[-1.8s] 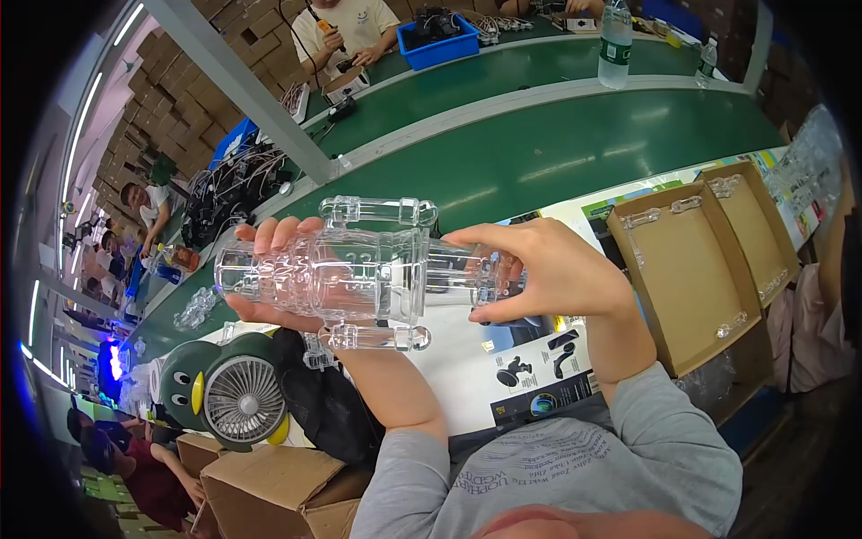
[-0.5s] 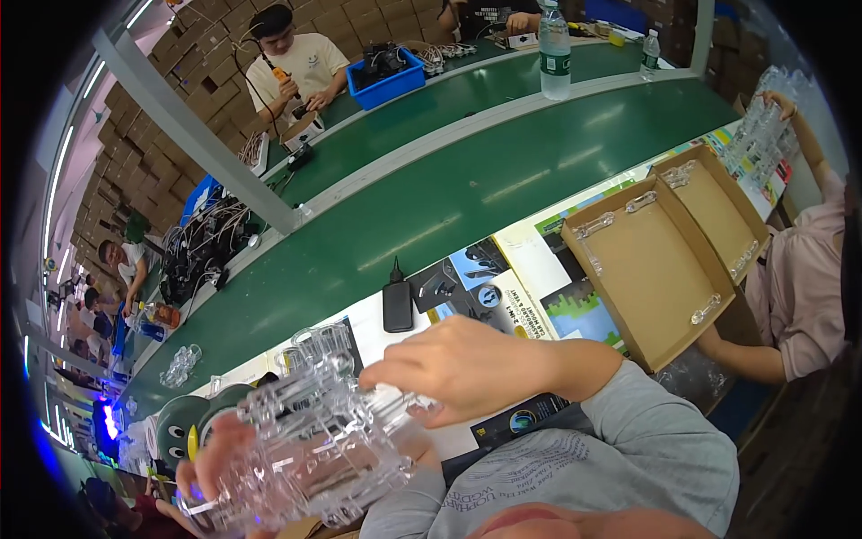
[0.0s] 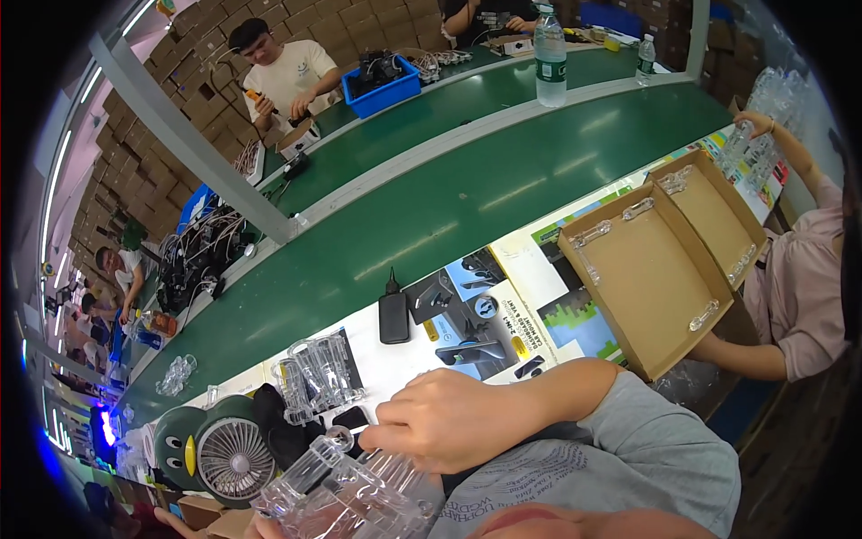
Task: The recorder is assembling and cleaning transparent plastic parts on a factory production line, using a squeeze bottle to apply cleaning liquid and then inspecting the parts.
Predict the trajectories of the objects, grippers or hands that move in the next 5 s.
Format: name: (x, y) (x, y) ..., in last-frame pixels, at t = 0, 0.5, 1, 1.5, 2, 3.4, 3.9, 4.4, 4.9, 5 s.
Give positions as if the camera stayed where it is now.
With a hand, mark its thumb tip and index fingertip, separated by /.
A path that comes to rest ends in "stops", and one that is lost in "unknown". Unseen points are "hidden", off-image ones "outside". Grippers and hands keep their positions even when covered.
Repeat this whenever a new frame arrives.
clear plastic robot figure: (353, 505) (364, 516) (386, 506) (391, 506) (401, 500) (341, 231) (363, 228) (376, 228) (389, 233) (394, 230)
left hand: outside outside outside outside outside (270, 262)/(275, 252) (300, 257)/(294, 262) (318, 259)/(307, 250) (324, 248)/(311, 237) (330, 246)/(315, 234)
right hand: (415, 445)/(378, 434) (429, 441)/(388, 432) (443, 429)/(413, 428) (440, 433)/(407, 426) (442, 426)/(411, 423) (440, 198)/(440, 168) (450, 193)/(451, 185) (450, 215)/(456, 188) (466, 200)/(467, 204) (467, 202)/(470, 206)

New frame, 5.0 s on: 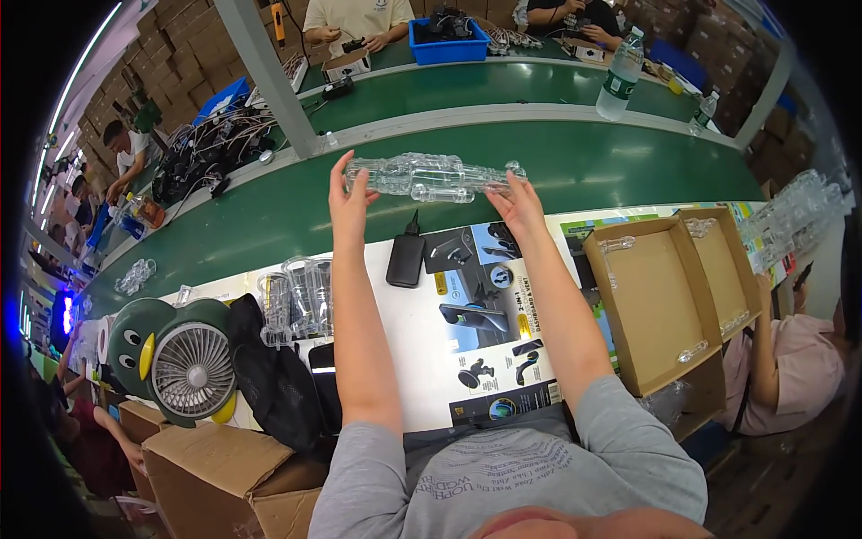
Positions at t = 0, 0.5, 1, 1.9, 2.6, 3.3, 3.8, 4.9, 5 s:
clear plastic robot figure: (428, 177) (422, 162) (305, 240) stops
bunch of clear plastic bags: hidden hidden hidden hidden hidden outside outside (238, 517) (233, 516)
left hand: (365, 170)/(350, 154) (355, 177)/(335, 169) (318, 167)/(304, 155) (422, 164)/(393, 150) (209, 447)/(205, 442) outside outside/(328, 523) (206, 505)/(193, 501) (201, 508)/(191, 503)
right hand: (509, 173)/(509, 179) (502, 142)/(509, 150) (489, 147)/(503, 152) (484, 207)/(499, 184) (480, 234)/(478, 217) (486, 228)/(484, 210) stops

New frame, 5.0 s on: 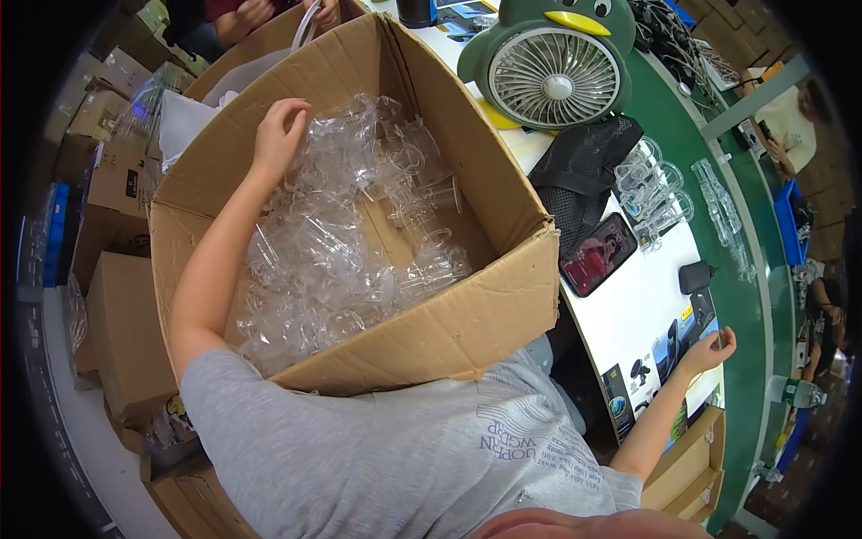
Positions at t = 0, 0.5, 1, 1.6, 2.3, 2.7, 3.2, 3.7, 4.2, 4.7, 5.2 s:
bunch of clear plastic bags: (321, 159) (298, 160) (347, 217) (357, 160) (371, 123) (292, 178) (315, 284) (327, 224) (329, 167) (316, 163) (340, 144)
left hand: (309, 115)/(306, 100) (307, 116)/(301, 122) (369, 191)/(374, 176) (361, 121)/(350, 124) (351, 74)/(350, 82) (345, 111)/(339, 111) (347, 279)/(357, 268) (351, 190)/(354, 183) (354, 102)/(342, 115) (305, 133)/(300, 121) (350, 72)/(354, 63)
right hand: (719, 332)/(728, 327) (718, 334)/(726, 327) (715, 329)/(724, 323) (710, 328)/(722, 322) (704, 322)/(715, 314) (706, 322)/(716, 313) (705, 319)/(716, 309) (706, 318)/(715, 311) (704, 323)/(713, 316) stops

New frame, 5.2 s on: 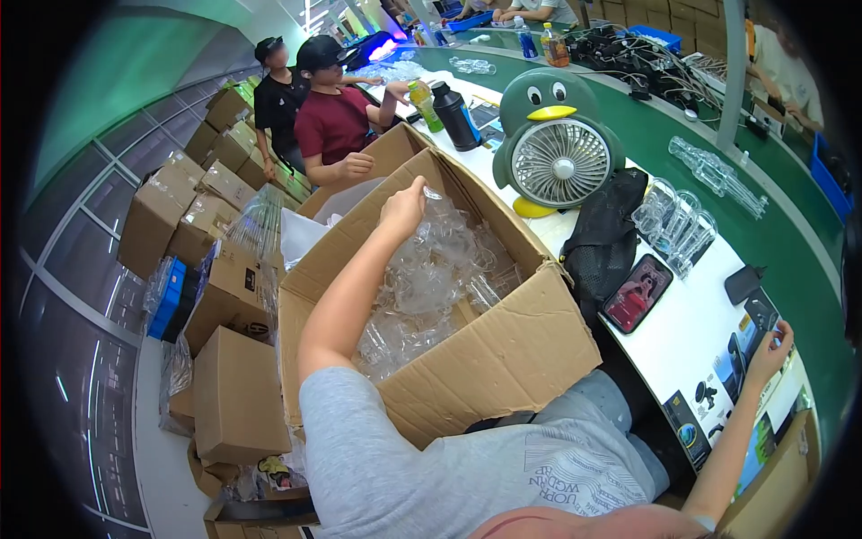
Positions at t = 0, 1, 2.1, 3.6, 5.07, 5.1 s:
bunch of clear plastic bags: (424, 249) (383, 237) hidden (411, 316) (375, 363) (375, 363)
left hand: (421, 195)/(423, 187) (368, 203)/(371, 202) (463, 318)/(463, 307) (442, 285)/(429, 293) (368, 330)/(376, 326) (363, 330)/(369, 327)

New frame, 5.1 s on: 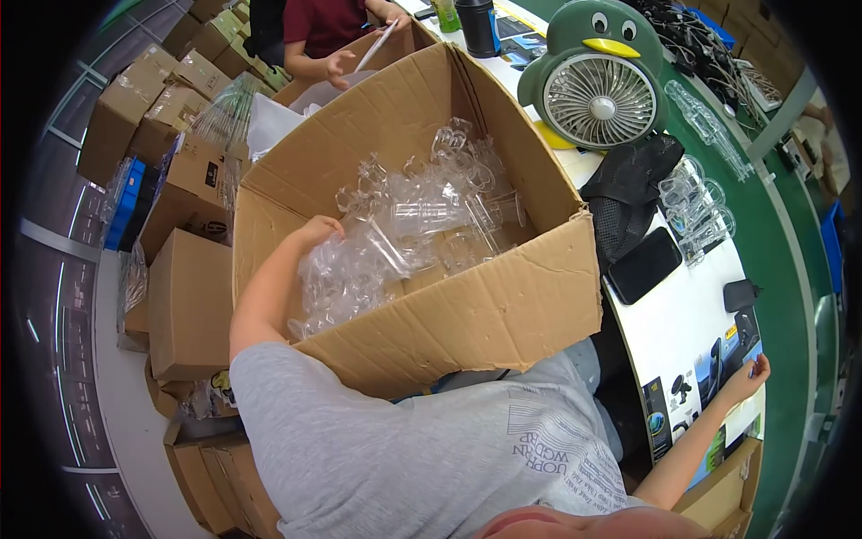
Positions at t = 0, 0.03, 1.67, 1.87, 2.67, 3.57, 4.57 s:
bunch of clear plastic bags: (339, 272) (339, 272) (259, 166) (328, 197) (298, 234) (399, 176) (356, 157)
left hand: (336, 235)/(345, 231) (329, 235)/(337, 232) (247, 142)/(246, 144) (334, 174)/(339, 167) (320, 223)/(320, 218) (377, 116)/(378, 119) (374, 133)/(371, 133)

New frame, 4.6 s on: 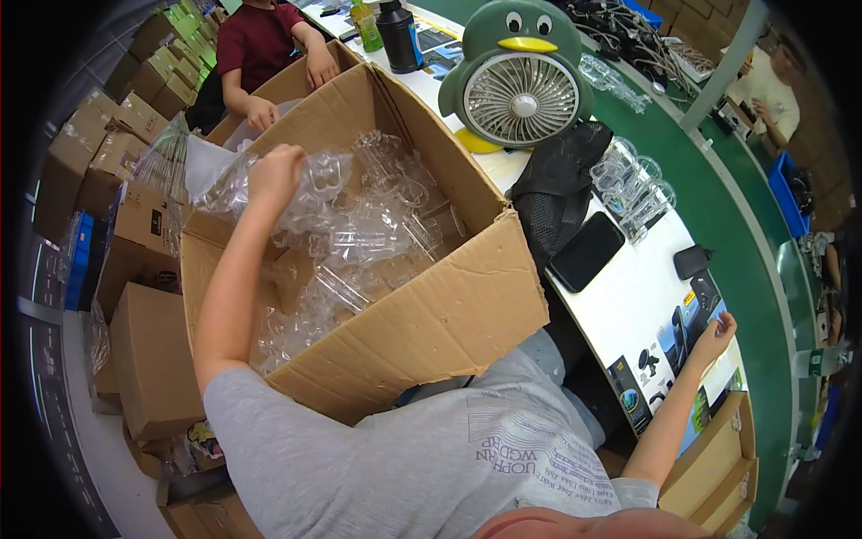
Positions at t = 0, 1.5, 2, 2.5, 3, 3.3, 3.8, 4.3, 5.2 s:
bunch of clear plastic bags: (285, 191) (310, 199) (351, 162) (680, 352) (663, 480) outside (566, 466) (551, 467) hidden
left hand: (301, 164)/(298, 165) (326, 161)/(318, 160) (361, 90)/(324, 104) (736, 312)/(719, 295) (652, 365)/(700, 355) (667, 334)/(708, 310) (643, 256)/(664, 237) (676, 291)/(708, 283) (626, 285)/(649, 290)
right hand: (716, 319)/(723, 312) (710, 315)/(718, 308) (730, 302)/(745, 290) (633, 335)/(767, 258) (662, 474)/(697, 444) outside (581, 422)/(590, 436) (564, 470)/(586, 470) (597, 489)/(600, 476)

